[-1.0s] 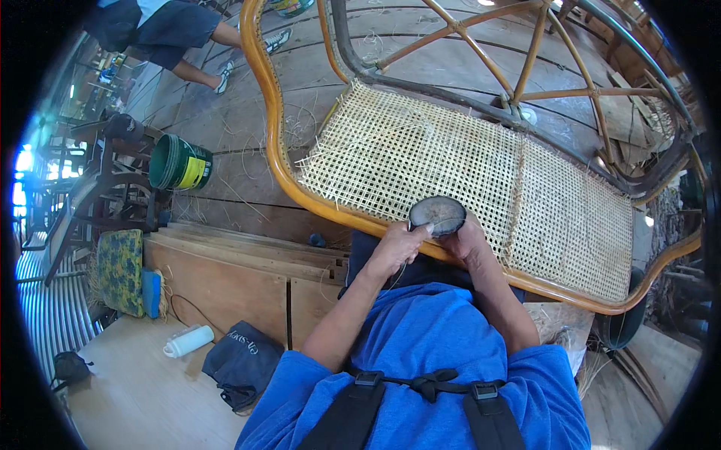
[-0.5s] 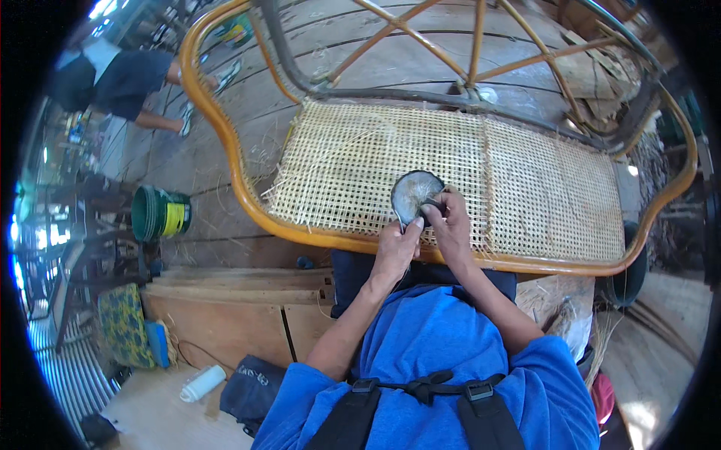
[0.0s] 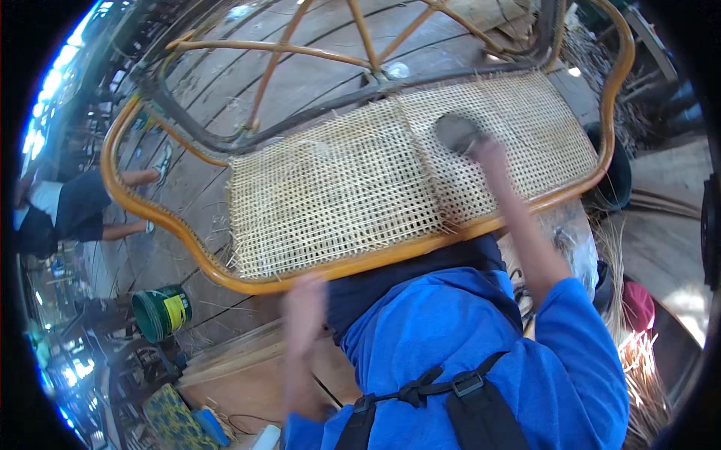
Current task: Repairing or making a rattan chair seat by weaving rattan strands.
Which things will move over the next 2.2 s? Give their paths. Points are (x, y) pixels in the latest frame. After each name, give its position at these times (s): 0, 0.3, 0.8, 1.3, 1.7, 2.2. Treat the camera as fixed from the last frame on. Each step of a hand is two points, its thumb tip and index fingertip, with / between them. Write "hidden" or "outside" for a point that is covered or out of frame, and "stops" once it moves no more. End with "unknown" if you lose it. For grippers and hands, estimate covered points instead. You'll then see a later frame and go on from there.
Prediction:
small round dark bowl: (457, 133) (498, 165) (439, 259) (453, 249) (461, 251) (459, 251)
small dark hand tool: hidden (220, 345) (412, 241) hidden hidden hidden
left hand: (318, 278)/(320, 276) (201, 341)/(209, 330) (431, 253)/(434, 250) (443, 251)/(445, 236) (447, 258)/(454, 235) (444, 257)/(453, 240)
right hand: (480, 152)/(483, 145) (509, 172)/(506, 167) (515, 230)/(510, 227) (483, 252)/(489, 235) (468, 252)/(472, 236) (467, 247)/(471, 235)

